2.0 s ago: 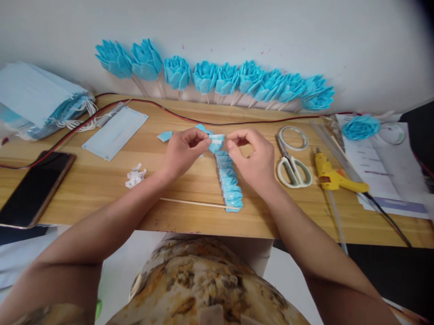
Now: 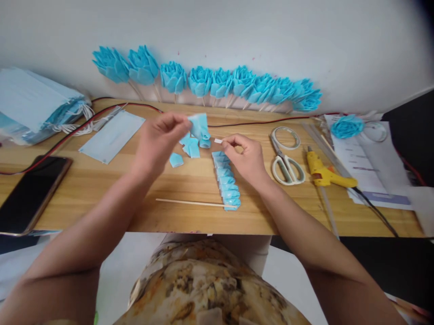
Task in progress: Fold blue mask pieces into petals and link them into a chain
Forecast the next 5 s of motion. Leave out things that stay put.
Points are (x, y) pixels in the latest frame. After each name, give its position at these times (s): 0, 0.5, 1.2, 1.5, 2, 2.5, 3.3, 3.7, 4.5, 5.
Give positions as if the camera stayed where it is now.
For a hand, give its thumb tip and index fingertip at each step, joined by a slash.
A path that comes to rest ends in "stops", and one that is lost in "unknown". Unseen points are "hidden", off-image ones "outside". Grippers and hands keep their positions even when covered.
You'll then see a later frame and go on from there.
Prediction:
blue folded mask petal: (199, 125) (124, 104) (158, 130) (184, 131) (204, 131) (202, 137) (184, 134) (187, 136) (191, 145) (192, 144)
blue petal chain attached to a skewer: (227, 181) (227, 181) (227, 181) (227, 181) (227, 181) (227, 181) (222, 185) (226, 168) stops
small white tape backing strip: (218, 141) (142, 170) hidden hidden hidden hidden hidden hidden hidden hidden
left hand: (194, 122)/(191, 129) (114, 105)/(114, 112) (150, 130)/(147, 139) (174, 130)/(175, 138) (194, 132)/(193, 143) (195, 130)/(195, 139) (176, 128)/(178, 137) (180, 132)/(182, 142) (187, 139)/(187, 147) (188, 136)/(187, 145)
right hand: (224, 144)/(220, 149) (151, 168)/(152, 176) (181, 138)/(178, 142) (187, 143)/(185, 140) (205, 138)/(205, 140) (212, 147)/(210, 145) (206, 174)/(207, 178) (218, 159)/(218, 163) (222, 163)/(215, 161) (339, 144)/(339, 146)

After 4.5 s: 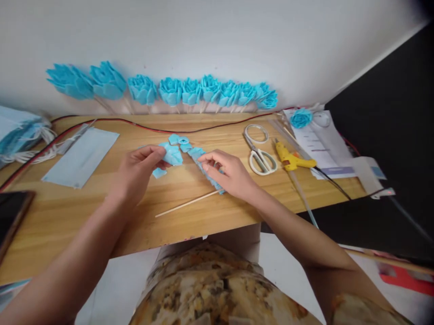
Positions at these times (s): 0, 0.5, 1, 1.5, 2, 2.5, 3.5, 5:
blue folded mask petal: (172, 154) (172, 154) (171, 154) (171, 154) (168, 153) (169, 154) (168, 154) (212, 131)
bare wooden skewer: hidden (288, 126) (289, 132) (211, 147) (202, 152) (205, 151) (204, 153) hidden
left hand: (166, 150)/(167, 157) (166, 147)/(167, 155) (166, 148)/(167, 156) (168, 147)/(170, 157) (167, 144)/(170, 156) (168, 145)/(169, 156) (167, 144)/(167, 154) (199, 193)/(194, 193)
right hand: (204, 167)/(197, 166) (296, 134)/(297, 135) (291, 126)/(297, 136) (210, 149)/(208, 150) (199, 151)/(197, 155) (202, 152)/(198, 154) (200, 154)/(196, 155) (219, 136)/(218, 138)

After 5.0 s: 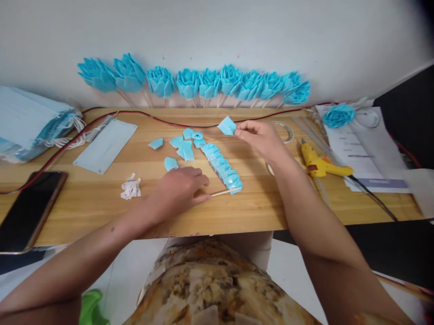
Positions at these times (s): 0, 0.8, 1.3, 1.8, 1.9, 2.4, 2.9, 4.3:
blue folded mask petal: (227, 126) (215, 157) (214, 160) stops
blue petal chain attached to a skewer: (223, 169) (225, 192) stops
left hand: (208, 191)/(203, 191) (202, 157)/(203, 158) (206, 153)/(206, 158) (204, 156)/(206, 159) (205, 156)/(206, 160) (208, 159)/(207, 162) (209, 159)/(206, 162) (199, 154)/(206, 162)
right hand: (234, 133)/(233, 134) (225, 154)/(226, 159) (229, 157)/(226, 159) (224, 166)/(222, 169) (224, 166)/(223, 169) (222, 161)/(223, 164) (223, 161)/(223, 163) (226, 158)/(216, 162)

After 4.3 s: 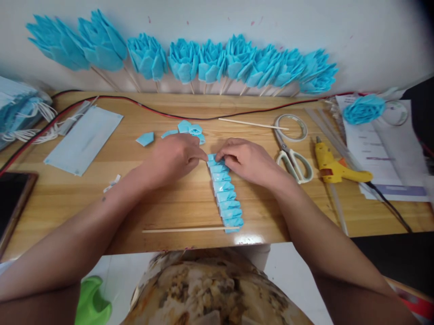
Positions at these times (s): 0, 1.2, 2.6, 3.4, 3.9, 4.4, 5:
blue folded mask petal: (216, 162) (215, 160) (207, 138) (215, 143) (206, 160) stops
blue petal chain attached to a skewer: (225, 194) (225, 194) (206, 164) (221, 179) (216, 192) stops
blue folded mask petal: hidden hidden hidden (195, 140) (195, 140) (191, 132) (188, 128)
left hand: (196, 153)/(204, 161) (198, 159)/(200, 166) (197, 140)/(196, 144) (194, 212)/(189, 218) (184, 202)/(183, 196) (178, 152)/(183, 148) (169, 132)/(182, 131)
right hand: (228, 158)/(216, 162) (229, 157)/(217, 163) (220, 150)/(210, 124) (221, 146)/(209, 124) (225, 139)/(215, 127) (200, 136)/(189, 124) (193, 134)/(187, 124)

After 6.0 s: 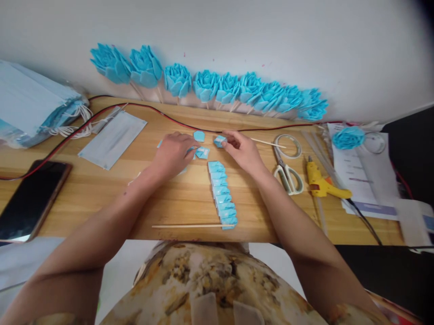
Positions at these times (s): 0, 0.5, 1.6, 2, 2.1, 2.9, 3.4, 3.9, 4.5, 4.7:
blue folded mask petal: (220, 142) (214, 142) (212, 146) (211, 147) (212, 146) (212, 149) (213, 149) (211, 146) (209, 149) (210, 151)
left hand: (196, 148)/(200, 146) (209, 150)/(208, 155) (207, 148)/(204, 152) (209, 151)/(207, 156) (209, 152)/(208, 156) (205, 154)/(205, 159) (205, 155)/(207, 159) (208, 146)/(204, 148) (211, 155)/(205, 157) (213, 158)/(208, 159)
right hand: (223, 143)/(220, 134) (214, 151)/(211, 134) (218, 151)/(220, 155) (214, 154)/(217, 159) (214, 154)/(217, 159) (214, 157)/(216, 161) (214, 157)/(216, 161) (215, 151)/(220, 157) (215, 153)/(216, 158) (211, 158)/(217, 161)

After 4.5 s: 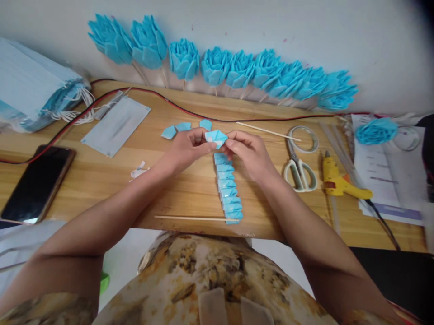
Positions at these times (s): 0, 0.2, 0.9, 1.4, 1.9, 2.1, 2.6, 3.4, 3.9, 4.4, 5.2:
blue folded mask petal: (216, 138) (217, 141) (221, 134) (221, 136) (221, 138) (221, 137) (220, 138) (219, 134) (215, 139) (211, 150) (225, 133)
left hand: (219, 145)/(212, 147) (220, 148)/(215, 149) (214, 135)/(209, 138) (214, 144)/(215, 144) (211, 146)/(214, 147) (209, 146)/(214, 147) (212, 145)/(213, 148) (158, 148)/(163, 150) (143, 161)/(141, 161) (175, 156)/(181, 143) (218, 136)/(212, 142)
right hand: (222, 143)/(223, 149) (218, 148)/(224, 152) (226, 140)/(228, 147) (221, 144)/(223, 149) (222, 147)/(223, 153) (223, 146)/(223, 152) (222, 147)/(223, 152) (224, 142)/(229, 147) (219, 145)/(224, 150) (217, 153)/(219, 157) (223, 144)/(225, 150)

